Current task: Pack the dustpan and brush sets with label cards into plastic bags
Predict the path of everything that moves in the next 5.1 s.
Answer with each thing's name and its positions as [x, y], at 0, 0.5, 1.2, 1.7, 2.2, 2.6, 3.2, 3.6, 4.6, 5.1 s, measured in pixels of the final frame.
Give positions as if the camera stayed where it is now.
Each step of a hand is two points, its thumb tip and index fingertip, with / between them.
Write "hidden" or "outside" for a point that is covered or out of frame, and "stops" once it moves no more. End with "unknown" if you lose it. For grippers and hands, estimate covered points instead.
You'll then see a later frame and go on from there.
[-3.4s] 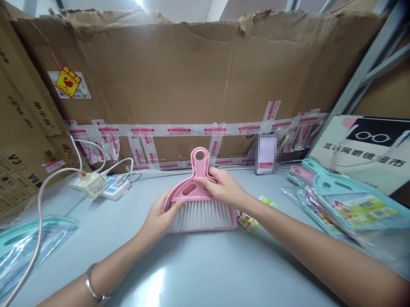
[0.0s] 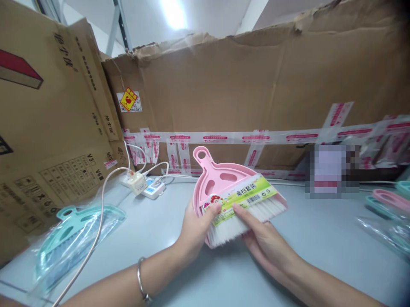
pink dustpan: [227, 188] [253, 191] [258, 188] [287, 178] [269, 192] [244, 233] [239, 234] [245, 221] [254, 203] [234, 187]
pink brush with white bristles: [231, 193] [256, 198] [262, 194] [290, 184] [275, 200] [249, 231] [244, 229] [248, 221] [256, 206] [235, 190]
green and yellow label card: [238, 199] [271, 200] [277, 195] [309, 187] [299, 200] [273, 230] [257, 229] [261, 224] [272, 211] [242, 194]
clear plastic bag: hidden hidden [132, 127] [230, 216] [211, 211] [204, 173] [217, 201] [231, 203] [254, 221] [242, 208]
left hand: [223, 202]/[217, 192] [126, 148]/[120, 147] [141, 146]/[136, 146] [219, 217]/[214, 220] [202, 200]/[202, 203] [184, 181]/[183, 186] [219, 212]/[215, 222] [226, 223]/[222, 232] [244, 230]/[246, 229] [214, 198]/[221, 204]
right hand: [235, 205]/[230, 194] [260, 203]/[258, 190] [267, 197]/[265, 186] [291, 189]/[293, 177] [281, 199]/[277, 187] [263, 225]/[249, 214] [248, 226]/[239, 219] [251, 224]/[245, 217] [261, 212]/[259, 202] [296, 226]/[300, 239]

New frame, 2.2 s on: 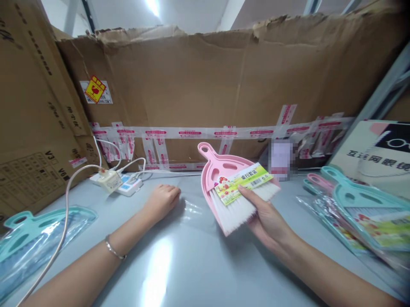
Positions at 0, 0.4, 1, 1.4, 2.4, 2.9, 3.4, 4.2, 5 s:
pink dustpan: [231, 181] [207, 217] [206, 219] [212, 207] [219, 191] [203, 179] [207, 183] [205, 191] [204, 187]
pink brush with white bristles: [234, 187] [211, 215] [210, 214] [214, 207] [221, 194] [204, 181] [207, 186] [205, 194] [204, 186]
green and yellow label card: [243, 184] [221, 208] [214, 211] [218, 207] [227, 197] [205, 184] [211, 191] [205, 192] [205, 189]
clear plastic bag: [186, 203] [176, 168] [187, 192] [199, 193] [219, 206] [209, 197] [208, 202] [205, 195] [204, 190]
left hand: [177, 194]/[178, 196] [157, 176]/[157, 181] [188, 202]/[185, 212] [193, 211]/[191, 219] [208, 215]/[213, 214] [184, 189]/[192, 195] [186, 189]/[197, 196] [195, 200]/[191, 196] [184, 195]/[178, 201]
right hand: [237, 186]/[238, 176] [221, 208]/[214, 201] [212, 211]/[207, 207] [215, 209]/[212, 204] [224, 198]/[225, 191] [246, 206]/[250, 216] [233, 210]/[231, 199] [234, 194]/[231, 196] [228, 235]/[231, 175]

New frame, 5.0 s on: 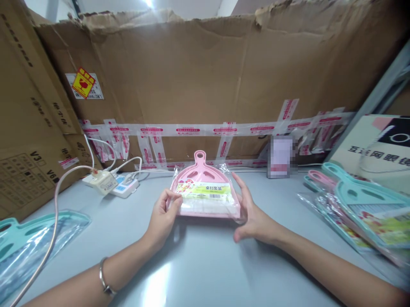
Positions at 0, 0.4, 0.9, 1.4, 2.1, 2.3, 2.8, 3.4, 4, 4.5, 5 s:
pink dustpan: [204, 188] [205, 181] [205, 186] [205, 185] [206, 184] [206, 183] [196, 183] [201, 195] [207, 201] [204, 201] [190, 200]
pink brush with white bristles: [204, 187] [205, 183] [206, 187] [205, 187] [207, 187] [207, 186] [198, 186] [201, 191] [207, 199] [204, 198] [194, 195]
green and yellow label card: [205, 190] [206, 190] [208, 198] [207, 198] [211, 200] [211, 198] [204, 192] [215, 201] [217, 208] [219, 211] [241, 188]
clear plastic bag: [204, 191] [205, 190] [206, 195] [205, 195] [207, 197] [208, 196] [200, 201] [207, 206] [139, 203] [47, 198] [47, 198]
left hand: [183, 197]/[176, 203] [187, 198]/[171, 179] [190, 208]/[189, 189] [189, 207]/[189, 188] [191, 206]/[189, 188] [192, 202]/[191, 185] [182, 189]/[183, 182] [177, 184]/[184, 184] unknown
right hand: [231, 240]/[231, 174] [227, 198]/[223, 189] [225, 200]/[221, 190] [225, 201]/[223, 196] [226, 200]/[225, 194] [225, 200]/[224, 194] [221, 219]/[219, 218] [227, 197]/[224, 190] [228, 198]/[226, 193] [228, 194]/[223, 192] [238, 180]/[247, 169]

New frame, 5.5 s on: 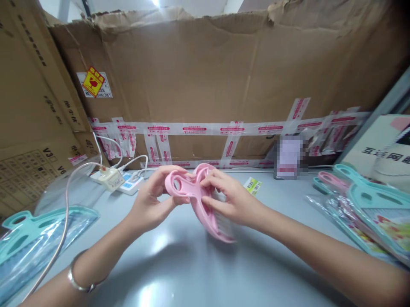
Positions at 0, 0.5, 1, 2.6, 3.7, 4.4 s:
pink dustpan: [206, 209] [194, 215] [154, 208] [167, 195] stops
pink brush with white bristles: [204, 196] [192, 198] [202, 199] [226, 202] stops
teal dustpan: [377, 198] [377, 198] [377, 198] hidden [193, 167] [178, 169]
teal brush with blue bristles: [381, 205] [381, 205] [381, 205] hidden [196, 168] [181, 171]
green and yellow label card: [392, 228] [392, 228] [392, 228] hidden [203, 184] [258, 194]
clear plastic bag: [386, 217] [386, 217] [386, 217] hidden [205, 188] [191, 183]
left hand: [189, 197]/[184, 175] [179, 220]/[175, 197] [144, 230]/[155, 228] [221, 241]/[230, 224] [178, 168]/[184, 172] [158, 167]/[165, 166]
right hand: [205, 196]/[205, 195] [201, 200]/[201, 203] [209, 202]/[209, 208] unknown

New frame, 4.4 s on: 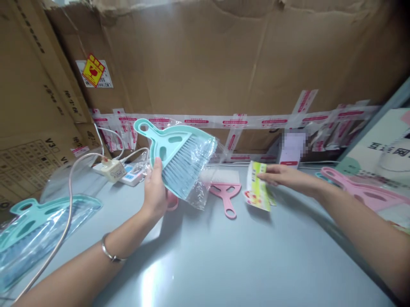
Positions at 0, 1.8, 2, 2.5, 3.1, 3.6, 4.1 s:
teal dustpan: [178, 153] [199, 184] [200, 187] [196, 187] [185, 186] [195, 177] [193, 181]
teal brush with blue bristles: [181, 155] [206, 186] [209, 186] [205, 187] [195, 186] [203, 173] [203, 147]
green and yellow label card: [258, 186] [266, 195] stops
right hand: [250, 176]/[255, 178] [226, 187]/[224, 182] [228, 186]/[229, 181] [226, 188]/[227, 183] [230, 179]/[229, 174] [202, 166]/[202, 161] [217, 154]/[214, 153]

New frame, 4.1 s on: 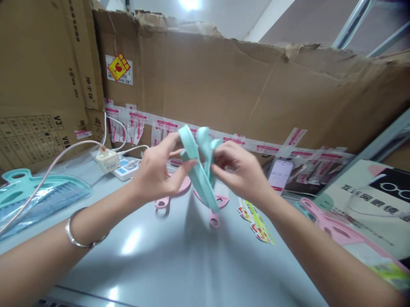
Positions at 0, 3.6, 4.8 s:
teal dustpan: [199, 175] [177, 183] [177, 183]
teal brush with blue bristles: [208, 153] [219, 196] [219, 196]
pink dustpan and brush set: [343, 235] hidden [187, 168]
green and yellow label card: [381, 273] hidden [263, 204]
clear plastic bag: [364, 254] hidden [197, 171]
left hand: [194, 158]/[192, 143] [183, 184]/[188, 176] [172, 158]/[171, 164]

